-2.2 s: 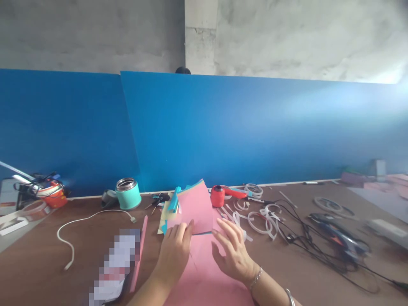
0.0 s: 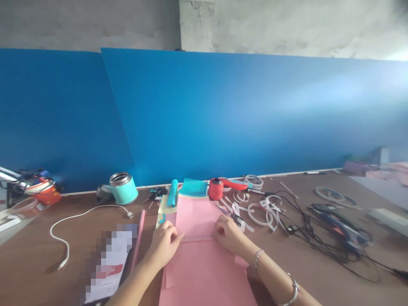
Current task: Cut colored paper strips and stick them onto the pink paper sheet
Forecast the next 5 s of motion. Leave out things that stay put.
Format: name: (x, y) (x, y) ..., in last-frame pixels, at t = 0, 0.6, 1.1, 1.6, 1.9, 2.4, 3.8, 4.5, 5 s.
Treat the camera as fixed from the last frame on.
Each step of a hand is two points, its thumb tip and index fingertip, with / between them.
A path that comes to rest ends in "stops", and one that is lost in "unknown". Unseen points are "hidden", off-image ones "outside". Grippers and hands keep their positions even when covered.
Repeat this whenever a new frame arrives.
left hand: (181, 233)/(176, 242) (180, 231)/(174, 241) (179, 232)/(172, 241) (178, 234)/(174, 240) (180, 235)/(193, 231) (172, 240)/(184, 250) (178, 236)/(188, 223) (181, 243)/(184, 250) (180, 235)/(176, 244)
right hand: (218, 232)/(221, 237) (216, 229)/(220, 235) (216, 232)/(221, 238) (217, 233)/(220, 237) (216, 235)/(207, 233) (223, 239)/(208, 244) (210, 244)/(198, 237) (214, 235)/(213, 240) (212, 228)/(216, 235)

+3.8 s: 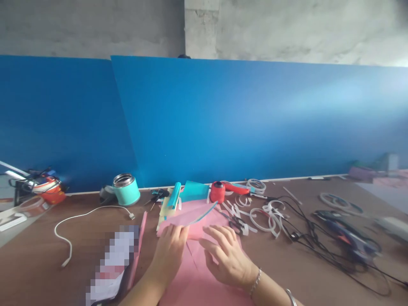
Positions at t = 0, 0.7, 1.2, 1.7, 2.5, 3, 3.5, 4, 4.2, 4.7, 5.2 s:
left hand: (178, 240)/(189, 226) (181, 247)/(185, 254) (181, 239)/(176, 248) (180, 238)/(175, 246) (177, 239)/(193, 235) (172, 246)/(186, 253) (163, 237)/(171, 245) (181, 256)/(197, 262) (182, 256)/(199, 253) (190, 234)/(186, 249) (182, 237)/(192, 228)
right hand: (211, 249)/(199, 241) (216, 240)/(214, 245) (214, 232)/(217, 240) (214, 232)/(220, 238) (215, 233)/(213, 234) (222, 240)/(207, 245) (216, 240)/(215, 243) (216, 236)/(216, 243) (216, 234)/(216, 242) (204, 244)/(204, 252) (208, 237)/(200, 238)

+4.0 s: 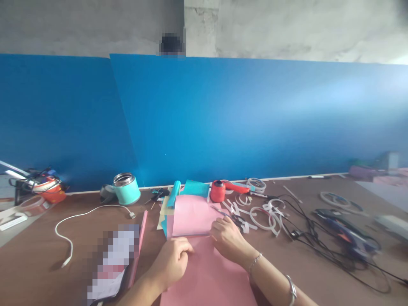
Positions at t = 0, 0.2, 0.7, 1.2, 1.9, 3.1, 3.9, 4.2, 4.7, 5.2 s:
left hand: (181, 255)/(197, 260) (182, 254)/(199, 252) (191, 232)/(187, 248) (182, 236)/(193, 227) (183, 233)/(182, 238) (181, 230)/(176, 237) (187, 233)/(194, 235) (178, 235)/(188, 242) (163, 231)/(173, 237) (195, 237)/(194, 244)
right hand: (217, 235)/(217, 242) (217, 233)/(217, 241) (205, 243)/(205, 251) (208, 236)/(201, 237) (214, 228)/(216, 234) (215, 227)/(221, 233) (212, 233)/(201, 234) (217, 234)/(205, 238) (219, 231)/(220, 239) (205, 242)/(205, 248)

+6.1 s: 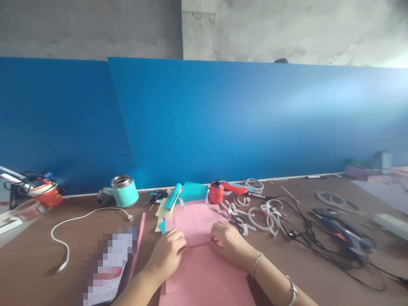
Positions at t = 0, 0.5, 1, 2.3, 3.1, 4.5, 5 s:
left hand: (183, 244)/(184, 254) (180, 241)/(183, 249) (179, 235)/(175, 242) (177, 235)/(173, 241) (178, 235)/(174, 242) (160, 239)/(168, 247) (184, 245)/(191, 253)
right hand: (215, 240)/(213, 243) (217, 240)/(216, 246) (218, 234)/(220, 240) (218, 234)/(220, 238) (219, 235)/(219, 239) (221, 240)/(220, 248) (217, 236)/(213, 241)

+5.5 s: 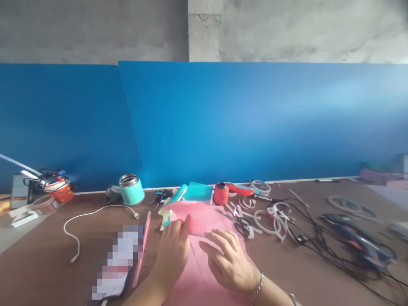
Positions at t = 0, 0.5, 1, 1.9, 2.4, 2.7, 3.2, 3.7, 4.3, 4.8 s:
small pink paper sheet with teal strip: (194, 218) (199, 226) (200, 225) (200, 224) (200, 224) (199, 224) (200, 224) (205, 217) (195, 215) (199, 228)
left hand: (181, 235)/(191, 221) (186, 241)/(190, 248) (185, 237)/(184, 243) (185, 234)/(180, 241) (183, 233)/(186, 230) (188, 236)/(198, 231) (170, 238)/(181, 250) (185, 241)/(193, 244) (187, 238)/(197, 228) (185, 243)/(187, 252)
right hand: (215, 252)/(200, 243) (216, 242)/(214, 249) (221, 236)/(223, 243) (221, 235)/(226, 239) (220, 234)/(222, 238) (214, 241)/(204, 244) (230, 244)/(219, 247) (220, 237)/(216, 242) (212, 246)/(199, 238) (218, 240)/(219, 247)

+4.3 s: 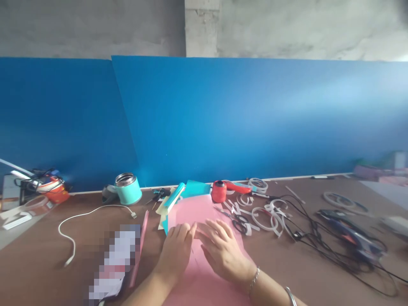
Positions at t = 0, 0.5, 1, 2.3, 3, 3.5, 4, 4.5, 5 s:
small pink paper sheet with teal strip: (193, 213) (197, 226) (198, 226) (198, 224) (197, 225) (198, 224) (198, 221) (173, 215) (198, 227)
left hand: (185, 236)/(196, 226) (183, 242)/(186, 251) (182, 238)/(177, 246) (178, 240)/(193, 241) (172, 245)/(177, 259) (169, 243)/(175, 252) (179, 230)/(183, 229) (182, 235)/(186, 237) (188, 243)/(190, 251)
right hand: (211, 244)/(197, 236) (216, 238)/(217, 244) (217, 234)/(224, 240) (217, 234)/(217, 233) (223, 243)/(205, 241) (224, 240)/(218, 243) (222, 232)/(218, 236) (210, 248)/(199, 244) (212, 240)/(214, 247)

